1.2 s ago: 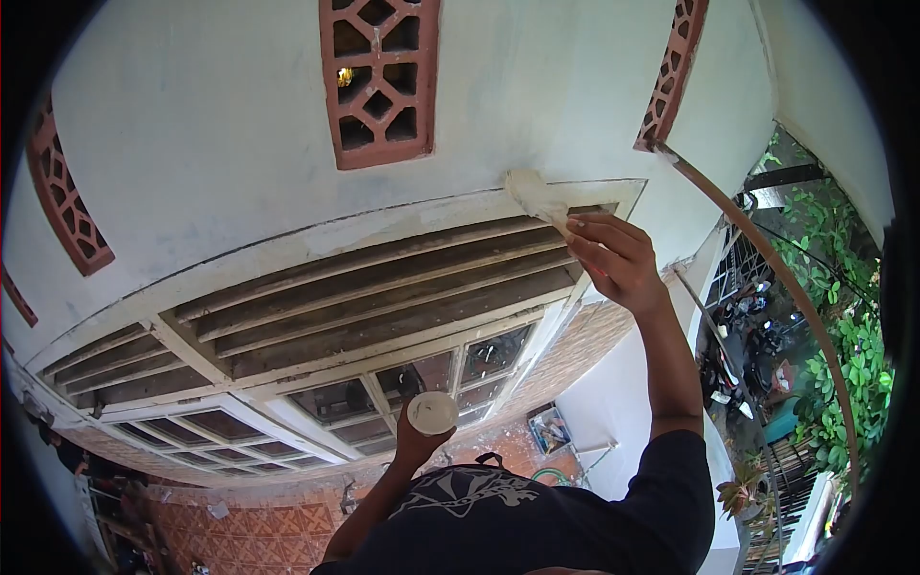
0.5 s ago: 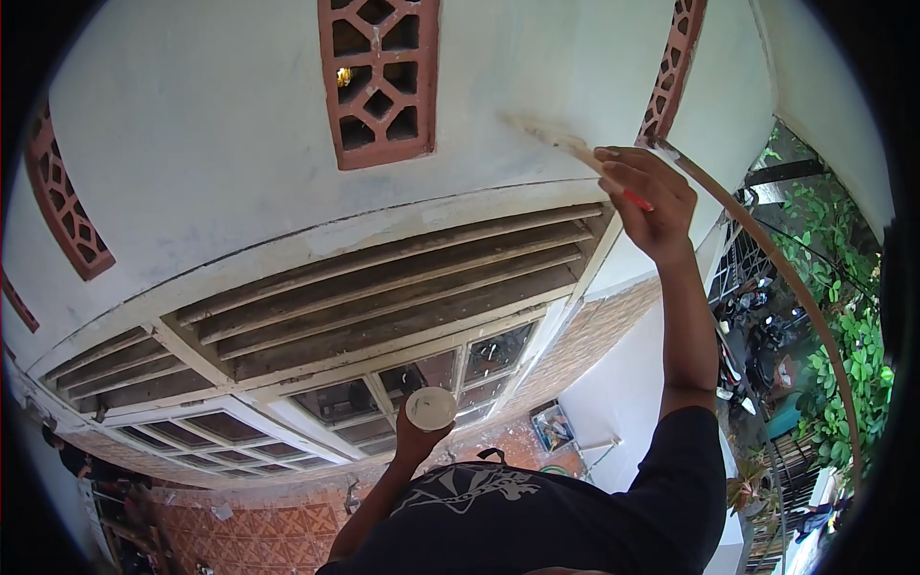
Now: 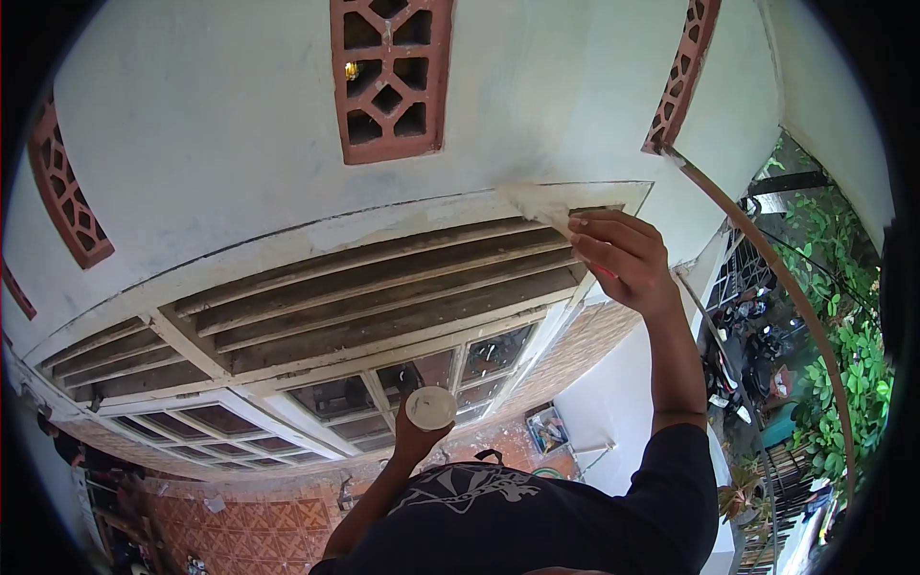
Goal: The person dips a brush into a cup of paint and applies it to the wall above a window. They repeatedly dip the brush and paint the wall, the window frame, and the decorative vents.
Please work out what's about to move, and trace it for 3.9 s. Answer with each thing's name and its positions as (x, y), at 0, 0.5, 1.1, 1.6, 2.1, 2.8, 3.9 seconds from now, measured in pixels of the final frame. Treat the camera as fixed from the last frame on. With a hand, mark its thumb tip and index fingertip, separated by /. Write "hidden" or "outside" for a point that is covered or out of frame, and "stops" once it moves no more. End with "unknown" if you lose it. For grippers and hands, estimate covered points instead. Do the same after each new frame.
paintbrush with red-tipped handle: (556, 217) (575, 138) (565, 212) (588, 135) (531, 154) (580, 147) (381, 406)
small white paint cup: (428, 408) (428, 408) (428, 414) (391, 420) (361, 432) (351, 432) (385, 421)
right hand: (582, 251)/(580, 234) (600, 175)/(605, 158) (595, 238)/(599, 223) (621, 161)/(626, 144) (548, 201)/(549, 184) (611, 174)/(622, 156) (383, 412)/(382, 397)

